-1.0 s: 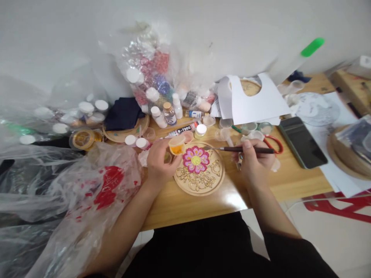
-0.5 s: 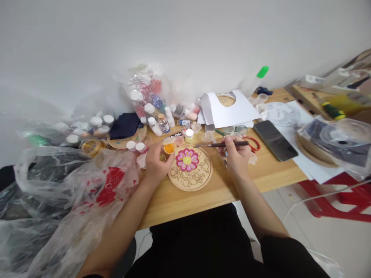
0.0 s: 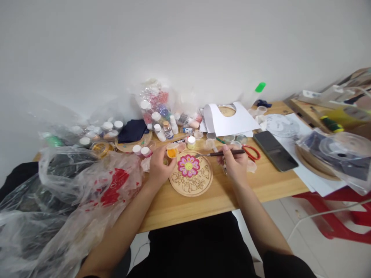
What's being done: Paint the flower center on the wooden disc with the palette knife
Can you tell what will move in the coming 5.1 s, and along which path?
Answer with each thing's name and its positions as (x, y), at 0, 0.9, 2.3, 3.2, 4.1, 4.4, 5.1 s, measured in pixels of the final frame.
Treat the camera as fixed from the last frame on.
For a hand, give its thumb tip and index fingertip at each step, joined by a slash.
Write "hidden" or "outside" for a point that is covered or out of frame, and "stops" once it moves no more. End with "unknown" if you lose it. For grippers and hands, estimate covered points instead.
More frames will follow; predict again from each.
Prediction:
palette knife with dark handle: (221, 154) (222, 155) (216, 148) (134, 205) (191, 133) (203, 147) (184, 155)
small cup of orange paint: (172, 152) (160, 180) stops
small cup of purple paint: hidden (170, 149) (155, 159) (111, 214) (163, 165) (140, 162) (146, 156)
left hand: (172, 156)/(170, 146) (164, 182)/(155, 174) (169, 169)/(160, 150) (144, 223)/(142, 194) (155, 157)/(175, 161) (133, 145)/(151, 154) (134, 149)/(160, 147)
right hand: (223, 145)/(221, 153) (225, 145)/(223, 154) (207, 158)/(197, 150) (142, 214)/(97, 232) (194, 143)/(177, 140) (210, 155)/(203, 143) (183, 150)/(179, 153)

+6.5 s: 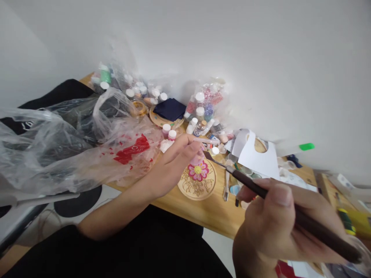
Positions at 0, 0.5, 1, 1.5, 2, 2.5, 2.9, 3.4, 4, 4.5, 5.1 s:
palette knife with dark handle: (261, 192) (258, 194) (259, 187) (231, 178) (229, 178) (229, 179) (229, 178) (227, 178) (228, 178) (236, 178) (254, 200)
small cup of purple paint: (198, 150) (198, 149) (176, 155) (160, 180) (162, 177) (161, 177) (160, 177) (162, 177) (162, 176) (161, 178) (183, 195)
left hand: (201, 140)/(200, 154) (200, 141)/(203, 154) (176, 147)/(180, 154) (160, 169)/(168, 178) (158, 167)/(169, 178) (159, 168)/(168, 178) (159, 168)/(167, 178) (160, 169)/(168, 176) (160, 168)/(168, 176) (157, 171)/(167, 177) (186, 195)/(188, 192)
right hand: (262, 183)/(254, 185) (258, 187)/(248, 188) (268, 182)/(260, 188) (231, 174)/(228, 175) (228, 175)/(225, 175) (228, 175)/(226, 177) (228, 176)/(225, 177) (226, 175)/(223, 176) (227, 176)/(224, 176) (236, 175)/(234, 176) (270, 201)/(261, 203)

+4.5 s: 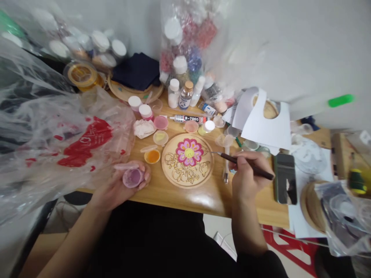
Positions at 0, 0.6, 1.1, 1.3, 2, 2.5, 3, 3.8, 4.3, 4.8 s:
palette knife with dark handle: (238, 161) (265, 192) (259, 209) (250, 204) (238, 207) (264, 211) (262, 193) (260, 193) (258, 192) (252, 182)
small cup of purple paint: (132, 178) (161, 198) (170, 196) (174, 172) (205, 192) (228, 200) (233, 199) (229, 193) (224, 190) (222, 184)
left hand: (121, 173)/(144, 172) (159, 210)/(169, 195) (185, 214)/(183, 204) (187, 184)/(185, 180) (225, 212)/(223, 184) (251, 208)/(229, 202) (249, 201)/(219, 198) (250, 220)/(217, 207) (238, 211)/(216, 204) (239, 201)/(216, 194)
right hand: (238, 157)/(236, 159) (290, 195)/(274, 195) (287, 218)/(269, 212) (274, 211)/(260, 205) (234, 206)/(231, 189) (252, 203)/(254, 196) (252, 190)/(256, 182) (250, 191)/(257, 183) (244, 188)/(251, 181) (245, 180)/(250, 172)

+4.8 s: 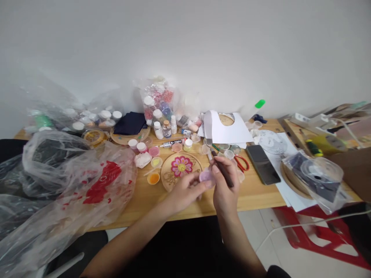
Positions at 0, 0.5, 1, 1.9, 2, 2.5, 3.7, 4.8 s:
palette knife with dark handle: (219, 166) (225, 162) (228, 165) (226, 169) (231, 178) (223, 176) (204, 165) (202, 165)
small cup of orange paint: (154, 178) (154, 178) (154, 178) (154, 178) (154, 178) (154, 178) (151, 192) (152, 192)
small cup of purple paint: (206, 177) (160, 144) (169, 150) (166, 149) stops
left hand: (214, 180)/(205, 186) (160, 152)/(152, 154) (168, 154)/(160, 152) (161, 152)/(156, 154) (153, 171)/(147, 163) (160, 185)/(149, 169) (152, 196)/(148, 186) (153, 196)/(150, 187)
right hand: (214, 166)/(216, 160) (224, 170)/(223, 163) (226, 170)/(225, 165) (226, 174)/(224, 169) (227, 177)/(225, 174) (224, 175)/(223, 176) (203, 160)/(201, 165) (202, 161)/(200, 165)

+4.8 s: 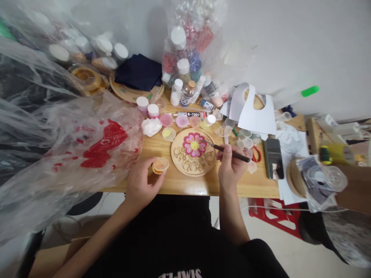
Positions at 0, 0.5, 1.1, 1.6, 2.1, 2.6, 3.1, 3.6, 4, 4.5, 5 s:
palette knife with dark handle: (224, 150) (224, 150) (223, 150) (224, 150) (224, 149) (225, 150) (224, 150) (227, 151) (246, 153) (261, 186) (282, 191)
small cup of orange paint: (160, 165) (160, 166) (160, 166) (160, 166) (159, 165) (160, 165) (159, 166) (159, 165) (159, 165) (160, 171) (197, 151)
left hand: (161, 169)/(158, 160) (161, 169)/(158, 159) (160, 169)/(156, 159) (161, 169)/(157, 159) (161, 169)/(157, 159) (160, 169)/(157, 159) (160, 169)/(157, 159) (160, 169)/(158, 159) (160, 168)/(156, 159) (169, 174)/(161, 162) (212, 169)/(206, 137)
right hand: (228, 146)/(220, 149) (227, 146)/(219, 148) (226, 146)/(219, 148) (227, 146)/(220, 148) (227, 146)/(220, 148) (227, 146)/(220, 149) (226, 146)/(219, 150) (231, 146)/(222, 150) (262, 148)/(246, 154) (277, 184)/(260, 182) (314, 190)/(283, 185)

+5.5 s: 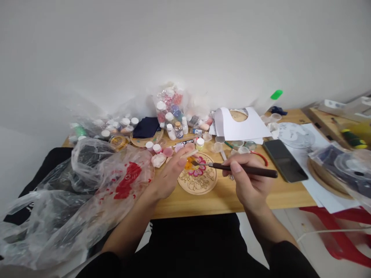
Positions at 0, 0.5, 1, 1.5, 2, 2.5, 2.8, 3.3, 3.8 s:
palette knife with dark handle: (231, 168) (231, 166) (233, 164) (230, 162) (227, 161) (230, 162) (233, 164) (219, 165) (221, 164)
small cup of orange paint: (190, 163) (200, 161) (202, 161) (197, 165) (194, 161) (193, 160) (190, 159) (193, 162) (194, 163)
left hand: (184, 157)/(197, 156) (194, 152)/(208, 157) (198, 150)/(210, 160) (193, 150)/(206, 161) (191, 147)/(204, 159) (189, 146)/(201, 158) (185, 147)/(198, 157) (192, 153)/(203, 163) (192, 154)/(203, 164)
right hand: (229, 163)/(224, 170) (230, 161)/(225, 167) (234, 157)/(229, 164) (234, 154)/(231, 162) (229, 154)/(225, 161) (235, 153)/(233, 163) (237, 156)/(234, 165) (218, 160)/(216, 165) (222, 157)/(220, 164)

